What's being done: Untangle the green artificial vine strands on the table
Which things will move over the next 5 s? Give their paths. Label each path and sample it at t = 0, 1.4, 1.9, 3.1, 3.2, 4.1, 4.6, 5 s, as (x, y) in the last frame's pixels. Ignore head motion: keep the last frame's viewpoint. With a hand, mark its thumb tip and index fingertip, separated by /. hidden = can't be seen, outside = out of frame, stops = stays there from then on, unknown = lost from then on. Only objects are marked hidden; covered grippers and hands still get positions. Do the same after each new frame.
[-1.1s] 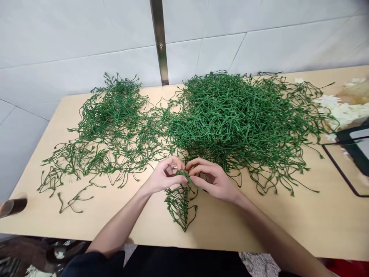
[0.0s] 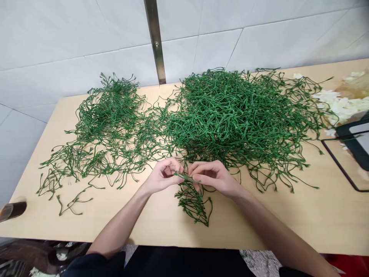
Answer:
small bunch of green artificial vine strands: (192, 199) (194, 197) (192, 201) (191, 199) (192, 198) (169, 200) (170, 204) (168, 207)
left hand: (185, 180)/(176, 175) (185, 175)/(173, 169) (181, 175)/(175, 168) (182, 173)/(179, 169) (182, 173)/(180, 170) (184, 178)/(179, 172) (191, 184)/(185, 180) (179, 209)/(183, 189)
right hand: (192, 178)/(192, 184) (188, 178)/(187, 175) (188, 178)/(187, 180) (190, 183)/(192, 181) (191, 181)/(192, 180) (193, 188)/(186, 177) (189, 195)/(188, 185) (188, 190)/(192, 189)

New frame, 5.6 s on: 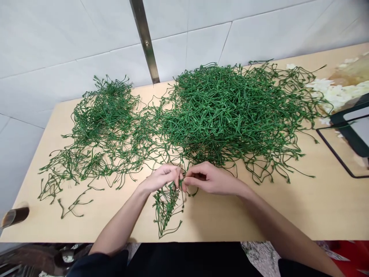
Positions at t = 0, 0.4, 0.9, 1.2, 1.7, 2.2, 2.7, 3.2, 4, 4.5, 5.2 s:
small bunch of green artificial vine strands: (167, 204) (165, 206) (161, 206) (171, 204) (170, 197) (173, 195) (174, 195) (172, 198) (168, 205) (162, 204) (176, 210)
left hand: (180, 171)/(175, 184) (187, 195)/(181, 184) (189, 210)/(178, 197) (194, 203)/(176, 192) (183, 190)/(161, 184) (172, 162)/(173, 161) (179, 164)/(174, 165) (183, 169)/(180, 171) (190, 178)/(184, 180) (187, 179)/(180, 187) (190, 201)/(170, 193)
right hand: (183, 183)/(186, 190) (181, 191)/(186, 190) (177, 210)/(191, 197) (178, 206)/(201, 189) (187, 187)/(217, 187) (194, 158)/(193, 146) (183, 169)/(183, 173) (188, 168)/(186, 170) (187, 179)/(188, 183) (186, 176)/(193, 187) (180, 209)/(204, 187)

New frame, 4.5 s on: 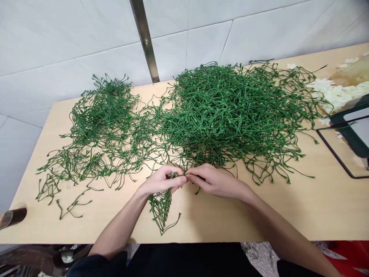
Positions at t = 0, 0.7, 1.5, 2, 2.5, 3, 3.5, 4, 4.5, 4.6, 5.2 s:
small bunch of green artificial vine strands: (162, 205) (176, 211) (174, 190) (174, 193) (173, 190) (172, 194) (164, 203) (174, 205) (171, 191) (173, 189) (176, 189)
left hand: (188, 180)/(180, 188) (190, 202)/(170, 194) (167, 159)/(173, 164) (176, 167)/(175, 168) (181, 168)/(179, 165) (185, 177)/(182, 174) (190, 183)/(182, 192) (187, 196)/(170, 188) (161, 156)/(173, 170) (166, 156)/(179, 166) (176, 162)/(184, 153)
right hand: (186, 177)/(193, 188) (180, 210)/(205, 188) (183, 173)/(181, 174) (178, 175)/(178, 178) (183, 165)/(183, 170) (181, 185)/(188, 180) (183, 179)/(186, 182) (177, 202)/(193, 192) (195, 154)/(189, 144) (199, 150)/(196, 133) (179, 173)/(179, 174)

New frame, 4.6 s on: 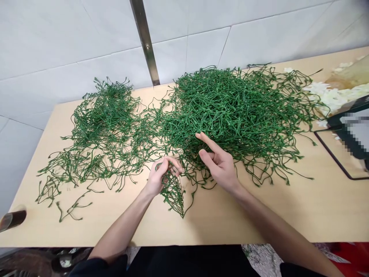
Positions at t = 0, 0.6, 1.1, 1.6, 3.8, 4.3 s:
small bunch of green artificial vine strands: (174, 191) (177, 191) (184, 191) (187, 203) (166, 212) (167, 210)
left hand: (167, 158)/(179, 168) (177, 164)/(185, 155) (183, 170)/(179, 162) (188, 175)/(180, 183) unknown
right hand: (200, 152)/(196, 135) (180, 175)/(179, 176) (184, 172)/(182, 166) (188, 174)/(182, 175) (180, 194)/(198, 190) (183, 208)/(200, 183)

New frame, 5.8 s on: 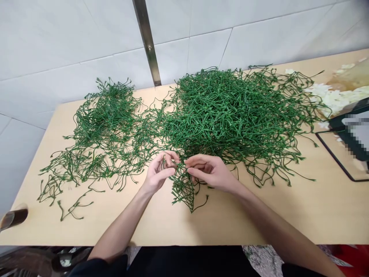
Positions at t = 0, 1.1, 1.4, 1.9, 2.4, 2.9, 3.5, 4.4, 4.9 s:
small bunch of green artificial vine strands: (183, 185) (189, 175) (187, 179) (186, 185) (183, 183) (184, 196) (181, 205) (167, 203) (170, 201)
left hand: (175, 171)/(169, 166) (177, 161)/(158, 161) (178, 163)/(164, 161) (186, 174)/(181, 173) (181, 165)/(180, 169) (190, 183)/(183, 173) (186, 201)/(177, 189) (188, 184)/(179, 197) (189, 180)/(182, 200)
right hand: (186, 172)/(185, 167) (203, 164)/(209, 160) (192, 173)/(194, 160) (186, 175)/(190, 168) (192, 164)/(192, 167) (187, 188)/(188, 190) (187, 190)/(189, 190) (193, 194)/(190, 193) (184, 187)/(197, 195)

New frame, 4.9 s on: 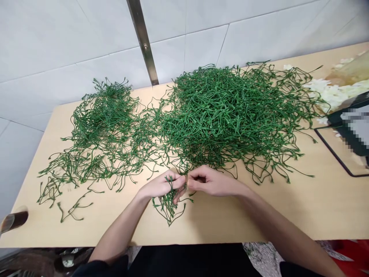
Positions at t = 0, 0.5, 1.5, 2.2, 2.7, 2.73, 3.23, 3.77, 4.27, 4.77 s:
small bunch of green artificial vine strands: (168, 200) (174, 207) (178, 171) (176, 163) (187, 180) (185, 180) (181, 192) (176, 188) (171, 201) (164, 208)
left hand: (187, 180)/(180, 200) (191, 199)/(169, 192) (170, 164)/(173, 161) (165, 162)/(166, 156) (164, 158)/(177, 167) (170, 163)/(177, 167) (185, 180)/(184, 170) (182, 172)/(181, 170) (188, 185)/(184, 183) (187, 190)/(182, 201)
right hand: (182, 186)/(196, 193) (178, 205)/(197, 191) (193, 159)/(192, 161) (205, 147)/(196, 157) (188, 167)/(195, 175) (187, 170)/(195, 177) (182, 180)/(189, 180) (184, 173)/(185, 171) (186, 180)/(189, 183) (182, 190)/(188, 197)

